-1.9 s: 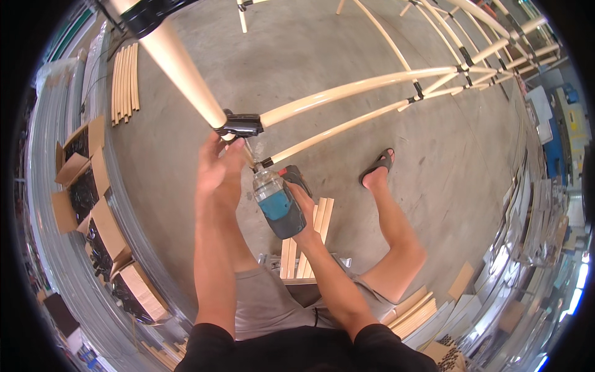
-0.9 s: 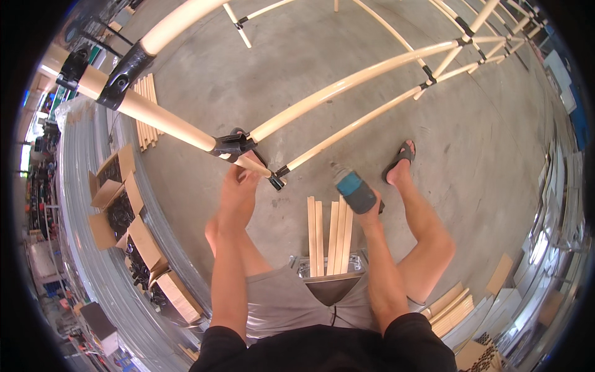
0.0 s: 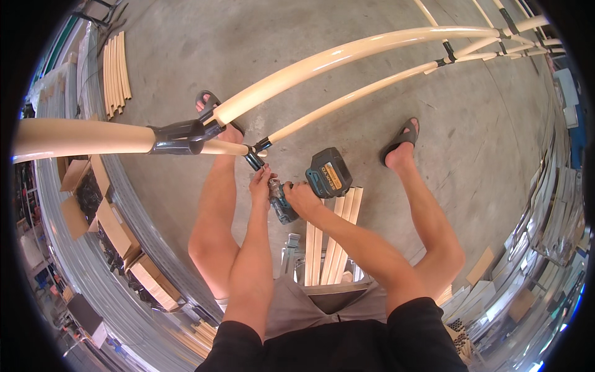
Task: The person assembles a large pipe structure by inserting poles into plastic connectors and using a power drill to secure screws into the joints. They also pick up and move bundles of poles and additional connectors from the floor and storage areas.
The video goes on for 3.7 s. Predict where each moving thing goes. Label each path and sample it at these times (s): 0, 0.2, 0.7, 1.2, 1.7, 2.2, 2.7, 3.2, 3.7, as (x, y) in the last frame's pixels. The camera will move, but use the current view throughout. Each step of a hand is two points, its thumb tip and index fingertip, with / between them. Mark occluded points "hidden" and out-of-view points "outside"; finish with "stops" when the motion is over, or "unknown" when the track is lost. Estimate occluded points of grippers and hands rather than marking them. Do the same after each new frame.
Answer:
left hand: (271, 171)/(271, 166) (270, 161)/(268, 157) (268, 158)/(266, 154) (269, 160)/(265, 153) (269, 161)/(265, 154) (269, 159)/(266, 152) stops
right hand: (297, 197)/(292, 184) (301, 192)/(295, 176) (301, 186)/(294, 174) (300, 186)/(295, 176) (303, 187)/(296, 177) (300, 187)/(295, 176) stops

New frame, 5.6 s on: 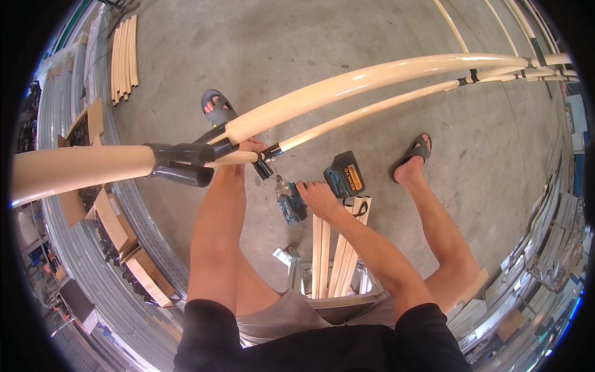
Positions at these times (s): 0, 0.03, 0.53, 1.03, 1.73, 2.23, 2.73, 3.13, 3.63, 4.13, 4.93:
teal and black cordless drill: (314, 193) (314, 192) (322, 205) (398, 282) (314, 233) outside outside outside (222, 371) outside hidden
right hand: (309, 202)/(303, 184) (309, 202)/(303, 184) (315, 218)/(308, 197) (341, 298)/(354, 273) (245, 250)/(264, 247) unknown

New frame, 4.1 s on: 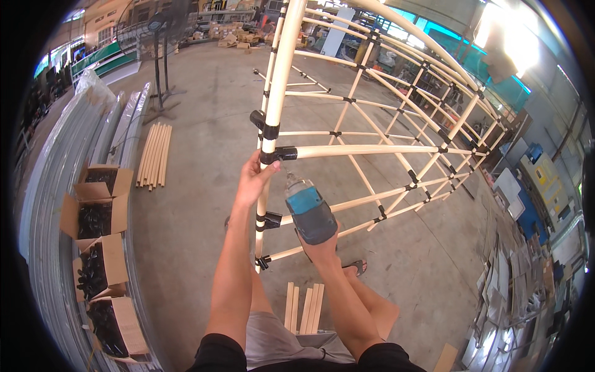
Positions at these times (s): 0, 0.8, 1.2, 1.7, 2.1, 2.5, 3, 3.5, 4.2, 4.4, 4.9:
teal and black cordless drill: (310, 212) (398, 52) (402, 49) (405, 29) (404, 29) (403, 30) (399, 30) (404, 27) (437, 87) (402, 200) (359, 246)
left hand: (279, 164)/(277, 155) outside outside/(313, 1) outside/(313, 2) outside/(313, 2) outside/(312, 1) outside/(313, 1) outside/(313, 2) outside outside/(317, 7) (308, 40)/(289, 55)
right hand: (297, 226)/(303, 219) (377, 31)/(381, 40) (375, 27)/(382, 33) (378, 15)/(382, 13) (374, 14)/(381, 13) (374, 17)/(382, 12) (372, 16)/(379, 11) (375, 17)/(382, 14) (406, 69)/(415, 71) (383, 189)/(386, 197) (347, 242)/(351, 238)

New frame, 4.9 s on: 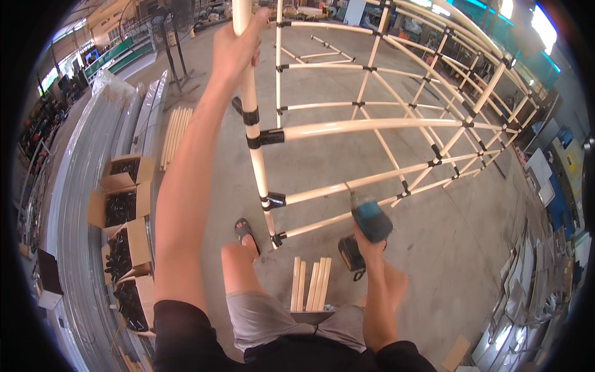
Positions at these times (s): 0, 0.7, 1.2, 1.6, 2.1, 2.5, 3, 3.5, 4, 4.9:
teal and black cordless drill: (365, 229) (298, 193) (306, 231) (313, 242) (282, 262) (285, 273) (299, 269) (324, 272) (339, 280) (361, 251)
long beige pole with black connectors: (254, 144) (217, 150) (166, 191) (123, 243) (154, 283) (167, 270) (167, 276) (170, 262) stops
left hand: (270, 15)/(257, 34) (218, 22)/(208, 42) (136, 140)/(138, 150) (77, 222)/(83, 226) (111, 284)/(118, 285) (130, 272)/(130, 273) (128, 280)/(127, 288) (225, 326)/(217, 329) (291, 351)/(289, 352) (282, 318)/(274, 315)
right hand: (352, 223)/(358, 219) (291, 197)/(297, 193) (299, 230)/(303, 227) (309, 242)/(311, 236) (288, 266)/(289, 257) (295, 279)/(292, 270) (308, 279)/(307, 274) (327, 278)/(331, 272) (339, 282)/(341, 275) (354, 253)/(357, 245)

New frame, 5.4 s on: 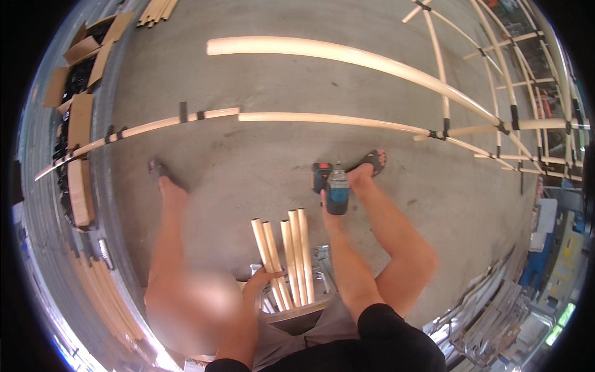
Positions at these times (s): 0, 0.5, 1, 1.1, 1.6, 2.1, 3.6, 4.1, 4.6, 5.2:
bundle of five beige poles: (285, 259) (290, 249) (256, 204) (238, 208) hidden (104, 351) (114, 341) (98, 309) (113, 311) (113, 311)
wheeled aluminium-frame stool: (296, 307) (296, 307) (296, 307) (296, 307) (296, 307) (296, 307) (296, 307) (296, 307) (296, 307) (279, 335)
left hand: (281, 273)/(279, 267) (298, 255)/(296, 242) (263, 186)/(257, 162) (246, 206)/(252, 174) unknown
right hand: (320, 193)/(330, 187) (287, 226)/(289, 223) (226, 141)/(235, 132) (207, 144)/(220, 126) unknown

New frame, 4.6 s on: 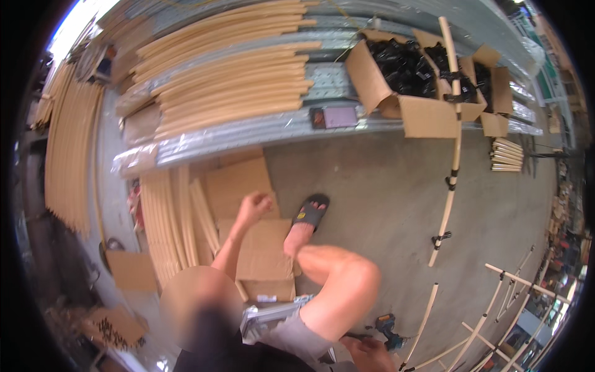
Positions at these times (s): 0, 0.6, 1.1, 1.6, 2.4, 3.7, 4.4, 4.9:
small bundle of beige poles: (186, 216) (186, 216) (186, 216) (186, 216) (186, 232) hidden (338, 342) (296, 334)
wheeled aluminium-frame stool: (277, 321) (282, 347) (307, 356) outside stops
left hand: (271, 199)/(270, 198) (248, 290)/(242, 287) (252, 308)/(248, 306) (219, 244)/(211, 242) (186, 224)/(175, 217) unknown
right hand: (354, 342)/(353, 338) (323, 344)/(315, 352) (311, 346)/(304, 356) (312, 358)/(307, 367) (301, 360)/(298, 364) (411, 367)/(413, 353) (342, 330)/(340, 327) (281, 334)/(281, 329)

